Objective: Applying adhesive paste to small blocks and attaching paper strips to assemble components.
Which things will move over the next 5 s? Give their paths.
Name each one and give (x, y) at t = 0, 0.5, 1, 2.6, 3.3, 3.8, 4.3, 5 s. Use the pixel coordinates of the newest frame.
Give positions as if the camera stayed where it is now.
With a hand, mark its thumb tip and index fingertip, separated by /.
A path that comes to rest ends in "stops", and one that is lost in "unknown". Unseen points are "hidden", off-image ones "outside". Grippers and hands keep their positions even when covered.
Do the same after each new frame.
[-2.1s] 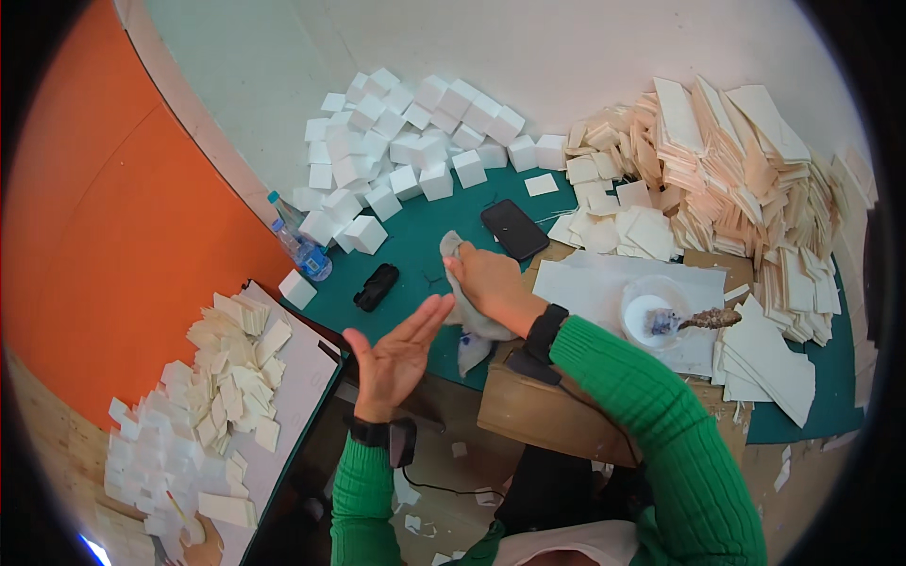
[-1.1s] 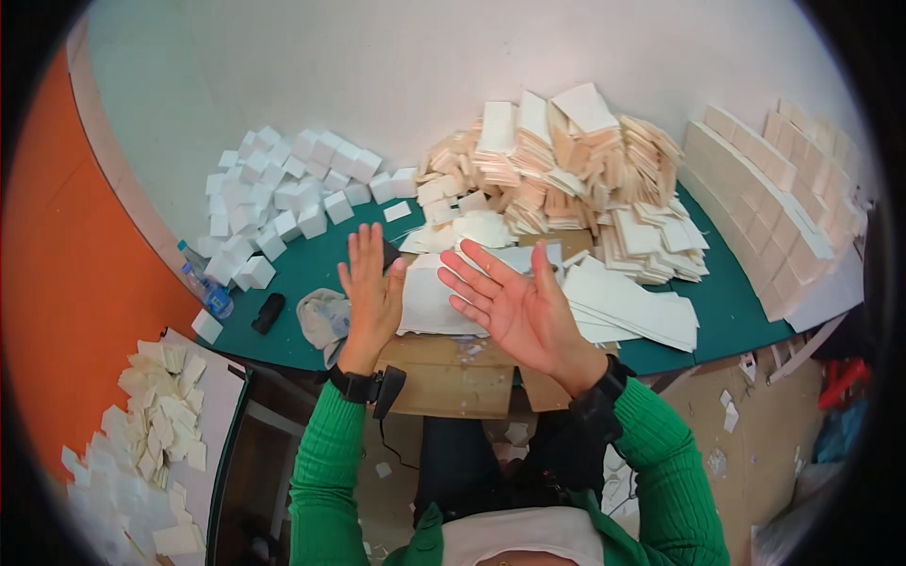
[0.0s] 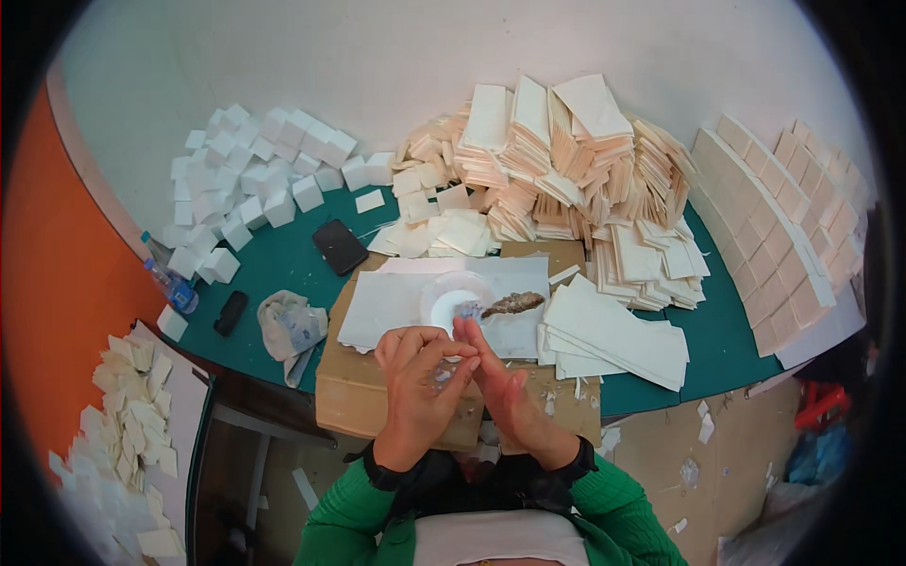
white foam cube: (219, 265) (219, 265) (219, 265) (219, 265) (274, 246) (296, 245) stops
white foam cube: hidden hidden hidden hidden (242, 248) (249, 254) (249, 254) (277, 248)
white foam cube: hidden hidden hidden hidden hidden hidden (219, 252) (250, 245)
white foam cube: hidden hidden hidden hidden (198, 269) (227, 281) (236, 287) (262, 295)
left hand: (473, 365)/(469, 352) (481, 353)/(476, 344) (495, 373)/(498, 325) (185, 280)/(194, 282) (225, 237)/(226, 242) (192, 238)/(182, 247) (200, 235)/(200, 257) (238, 217)/(245, 236)
right hand: (526, 377)/(468, 321) (528, 368)/(481, 312) (550, 331)/(484, 307) (653, 378)/(674, 339) (652, 363)/(664, 332) unknown

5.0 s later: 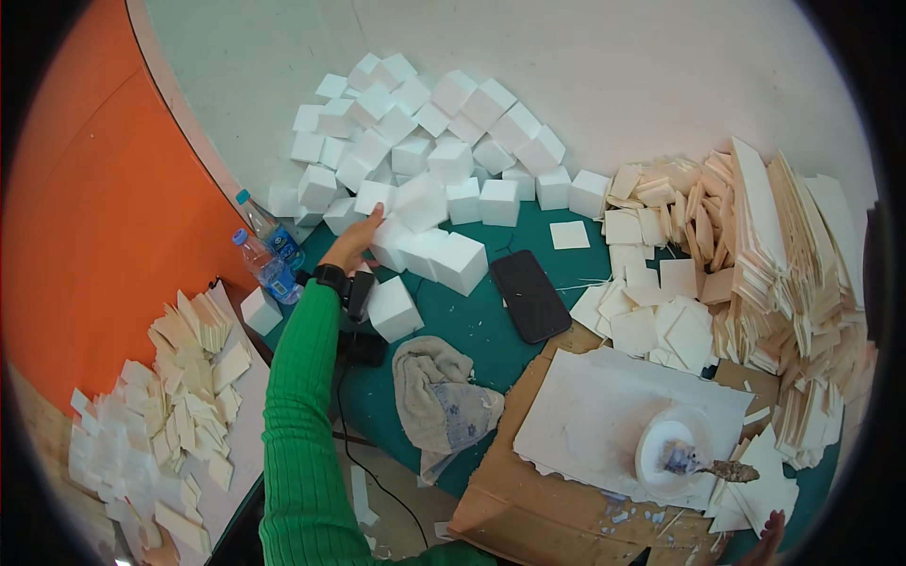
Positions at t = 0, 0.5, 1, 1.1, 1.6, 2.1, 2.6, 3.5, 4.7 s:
white foam cube: (260, 311) (260, 311) (260, 311) (263, 307) (276, 303) (460, 315) stops
white foam cube: (460, 263) (534, 238) stops
white foam cube: (425, 252) (493, 248) stops
white foam cube: (392, 243) (455, 262) stops
white foam cube: (341, 215) (311, 272) stops
left hand: (382, 204)/(383, 224) (423, 222)/(424, 235) (254, 286)/(228, 280) (261, 300)/(233, 290) (281, 316)/(256, 289) (399, 239)/(382, 224) (419, 150)/(395, 146) (454, 143)/(427, 150) (503, 109)/(483, 85)

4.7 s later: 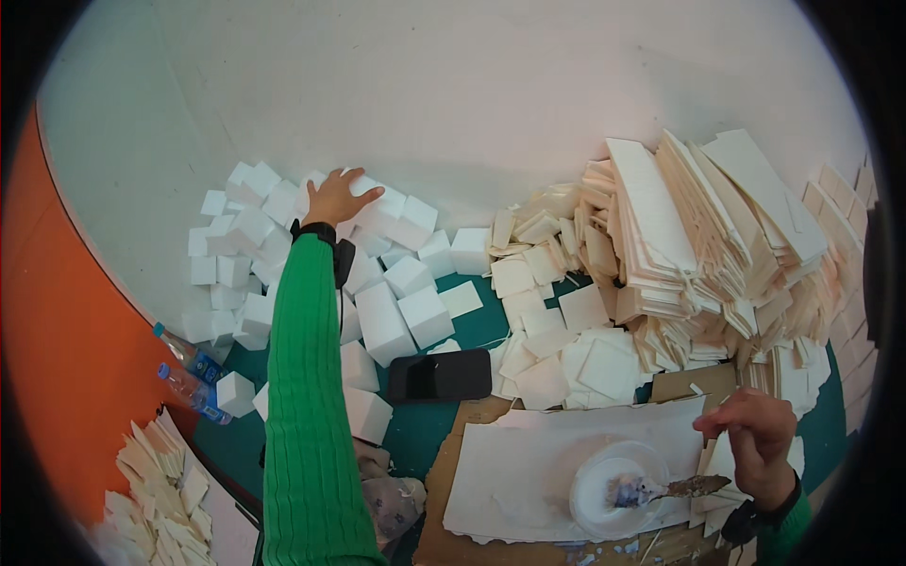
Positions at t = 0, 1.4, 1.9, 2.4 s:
white foam cube: (360, 194) (408, 256) (422, 265) (494, 526)
left hand: (373, 190)/(351, 171) (407, 293)/(404, 244) (424, 302)/(395, 234) (512, 545)/(446, 474)
right hand: (734, 412)/(715, 420) (754, 424)/(742, 425) (784, 397)/(775, 370) (683, 488)/(666, 447)

